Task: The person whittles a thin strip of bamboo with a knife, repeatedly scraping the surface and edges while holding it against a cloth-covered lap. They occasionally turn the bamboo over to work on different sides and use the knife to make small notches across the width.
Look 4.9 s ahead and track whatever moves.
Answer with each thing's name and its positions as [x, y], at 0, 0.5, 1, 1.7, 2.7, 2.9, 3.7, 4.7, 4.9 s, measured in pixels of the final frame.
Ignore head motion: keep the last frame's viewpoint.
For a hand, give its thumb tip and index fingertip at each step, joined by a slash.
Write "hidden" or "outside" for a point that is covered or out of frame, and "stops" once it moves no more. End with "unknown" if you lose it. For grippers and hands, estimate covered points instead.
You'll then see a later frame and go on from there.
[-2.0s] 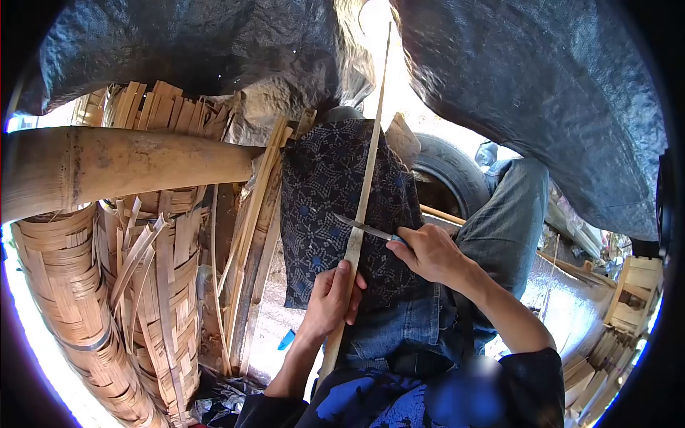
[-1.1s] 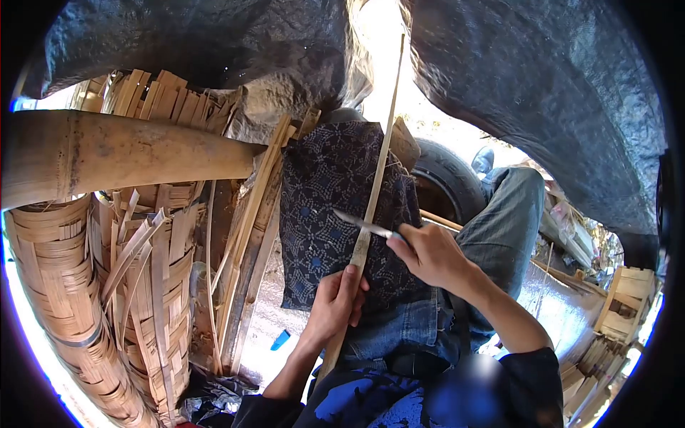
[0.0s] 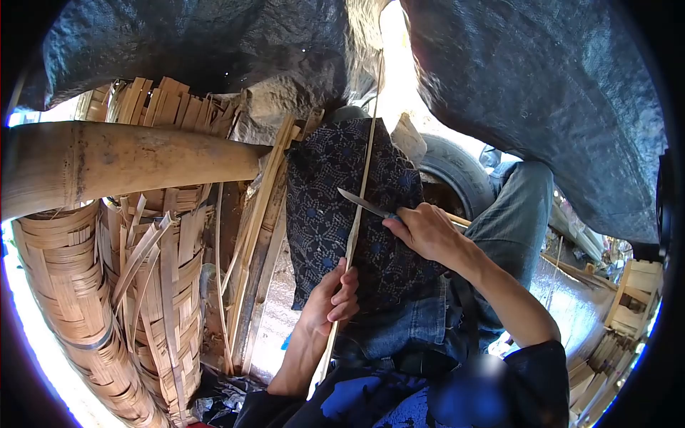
long thin bamboo strip: [359, 212] [358, 215] [376, 213] [364, 212] [389, 211] [389, 214] [380, 210] [365, 211] [374, 213]
small knife with blue handle: [380, 212] [381, 132] [396, 235] [405, 204] [398, 184] [405, 239] [411, 165] [384, 228] [383, 201]
left hand: [336, 259]/[344, 281] [337, 267]/[343, 286] [359, 259]/[378, 282] [348, 262]/[366, 275] [371, 259]/[379, 272] [374, 260]/[381, 271] [376, 264]/[377, 276] [356, 255]/[366, 279] [362, 259]/[373, 283]
right hand: [385, 224]/[408, 229] [385, 144]/[404, 159] [402, 244]/[427, 252] [413, 215]/[429, 234] [407, 190]/[424, 209] [413, 245]/[435, 256] [420, 178]/[431, 202] [385, 237]/[411, 241] [382, 211]/[406, 221]

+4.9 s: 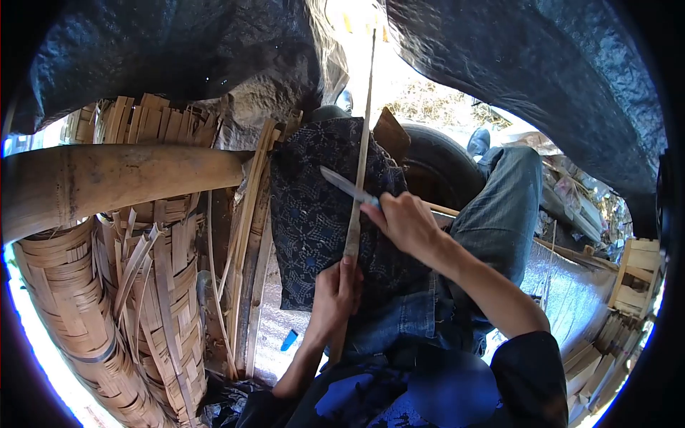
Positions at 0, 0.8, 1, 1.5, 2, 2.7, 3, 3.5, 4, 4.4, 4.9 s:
long thin bamboo strip: [355, 210] [359, 207] [356, 209] [363, 210] [369, 210] [372, 212] [381, 213] [349, 200] [331, 200] [332, 212] [339, 214]
small knife with blue handle: [364, 197] [384, 222] [380, 212] [377, 201] [386, 223] [390, 216] [402, 188] [373, 215] [354, 190] [352, 136] [375, 164]
left hand: [346, 256]/[359, 280] [351, 258]/[358, 275] [349, 257]/[355, 274] [356, 260]/[361, 276] [362, 259]/[364, 276] [366, 263]/[364, 278] [370, 266]/[364, 281] [334, 250]/[347, 274] [319, 253]/[319, 269] [318, 272]/[320, 291] [330, 268]/[343, 292]
right hand: [363, 207]/[390, 216] [386, 232]/[412, 235] [384, 222]/[409, 225] [378, 220]/[404, 221] [390, 235]/[412, 238] [394, 224]/[420, 238] [400, 196]/[425, 209] [380, 225]/[404, 229] [359, 197]/[387, 204] [358, 147]/[376, 153] [386, 168]/[403, 185]

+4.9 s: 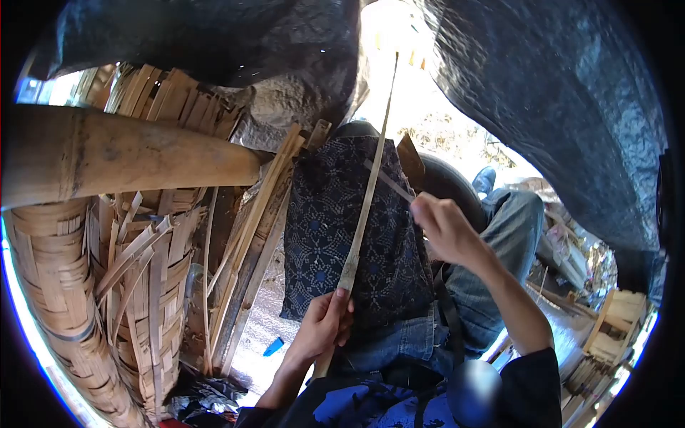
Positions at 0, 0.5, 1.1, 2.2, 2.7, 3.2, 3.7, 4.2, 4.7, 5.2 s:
long thin bamboo strip: [359, 235] [360, 240] [356, 239] [359, 237] [368, 240] [369, 241] stops
small knife with blue handle: [404, 194] [384, 229] [377, 215] [396, 218] [418, 174] [396, 219] [412, 142] [403, 201] [397, 215] [390, 166]
left hand: [343, 288]/[351, 311] [347, 291]/[352, 313] [344, 292]/[348, 315] [345, 292]/[349, 315] [349, 293]/[354, 317] [351, 297]/[355, 320] [354, 299]/[356, 321] [352, 299]/[355, 321] [350, 296]/[356, 320] [352, 301]/[351, 323]
right hand: [415, 200]/[425, 217] [387, 242]/[409, 246] [381, 226]/[404, 230] [401, 228]/[417, 226] [428, 182]/[434, 199] [398, 228]/[419, 231] [414, 151]/[426, 173] [404, 211]/[424, 221] [403, 223]/[421, 231] [394, 177]/[414, 189]

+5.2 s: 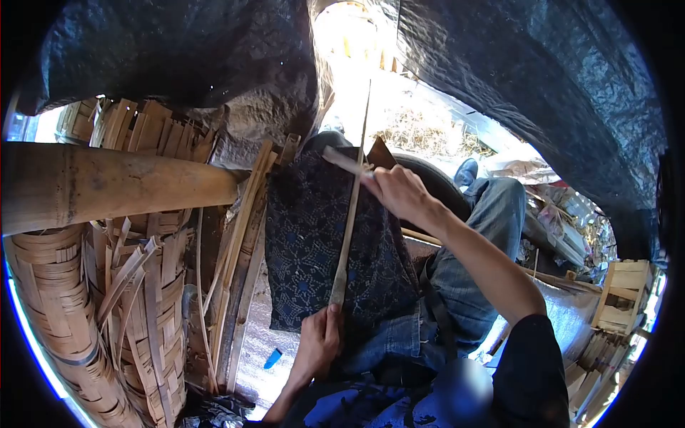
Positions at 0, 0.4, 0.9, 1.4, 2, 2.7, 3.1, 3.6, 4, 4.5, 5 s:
long thin bamboo strip: [345, 250] [344, 245] [342, 250] [341, 248] [335, 250] [338, 247] [332, 249] [329, 268] [337, 234] [338, 249] [339, 244]
small knife with blue handle: [360, 170] [373, 201] [365, 197] [386, 146] [351, 232] [382, 145] [360, 203] [381, 127] [359, 220] [366, 158] [362, 210]
left hand: [334, 304]/[337, 326] [332, 302]/[339, 324] [331, 306]/[338, 329] [329, 308]/[337, 330] [326, 304]/[334, 328] [326, 307]/[332, 329] [322, 307]/[329, 331] [319, 326]/[327, 348] [326, 287]/[334, 311] [328, 302]/[334, 323] [328, 296]/[335, 320]
right hand: [364, 180]/[386, 189] [380, 211]/[400, 218] [366, 205]/[393, 210] [387, 152]/[393, 166] [357, 233]/[383, 236] [376, 155]/[389, 172] [362, 210]/[387, 216] [377, 133]/[392, 147] [365, 226]/[388, 232] [378, 174]/[379, 161] [365, 218]/[390, 226]

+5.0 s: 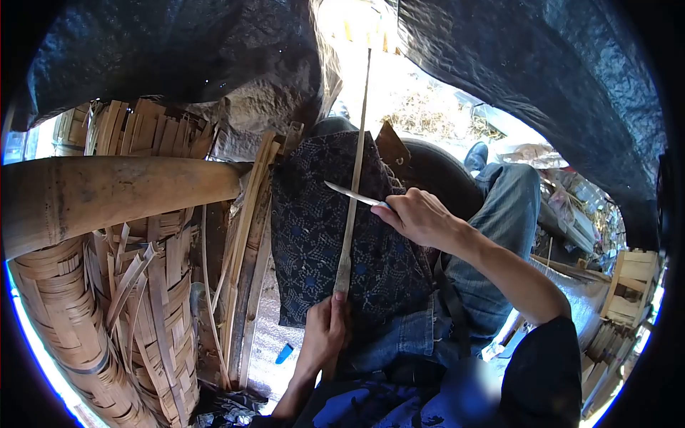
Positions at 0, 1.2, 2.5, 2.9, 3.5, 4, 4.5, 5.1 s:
small knife with blue handle: [371, 201] [367, 183] [371, 237] [386, 196] [366, 246] [361, 229] [364, 231] [356, 217]
left hand: [338, 293]/[346, 317] [338, 288]/[347, 311] [331, 283]/[352, 303] [350, 289]/[355, 306] [333, 280]/[349, 305] [334, 282]/[347, 309] [322, 280]/[333, 312] [315, 289]/[320, 316]
right hand: [375, 210]/[401, 216] [376, 197]/[399, 204] [379, 245]/[403, 250] [391, 203]/[413, 218] [372, 254]/[400, 257] [367, 238]/[400, 244] [372, 241]/[396, 247] [361, 225]/[388, 229]

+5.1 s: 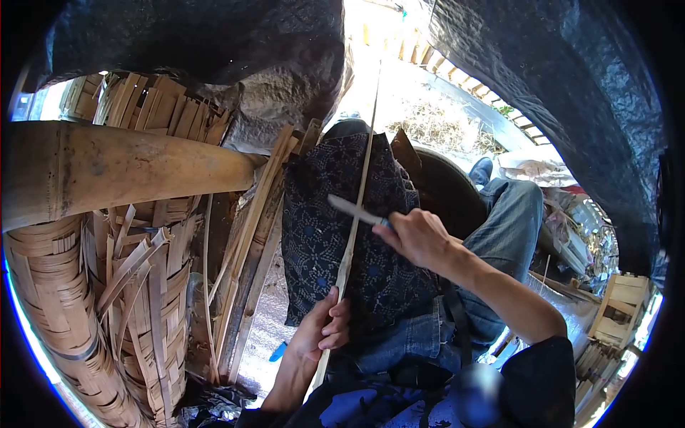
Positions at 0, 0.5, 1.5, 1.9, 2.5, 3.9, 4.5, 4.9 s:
long thin bamboo strip: [351, 238] [356, 243] [350, 245] [351, 248] [346, 261] [358, 248] [349, 236] [356, 251]
small knife with blue handle: [372, 219] [394, 183] [413, 132] [381, 207] [396, 134] [385, 212] [433, 166] [388, 230]
left hand: [327, 288]/[331, 316] [333, 295]/[345, 322] [331, 308]/[341, 337] [333, 307]/[340, 338] [325, 328]/[334, 357] [339, 301]/[350, 323] [329, 297]/[346, 328] [328, 306]/[336, 340]
right hand: [378, 228]/[402, 234] [403, 194]/[415, 210] [411, 140]/[417, 153] [386, 215]/[407, 221] [399, 131]/[407, 154] [389, 223]/[411, 231] [438, 176]/[443, 194] [394, 240]/[413, 243]

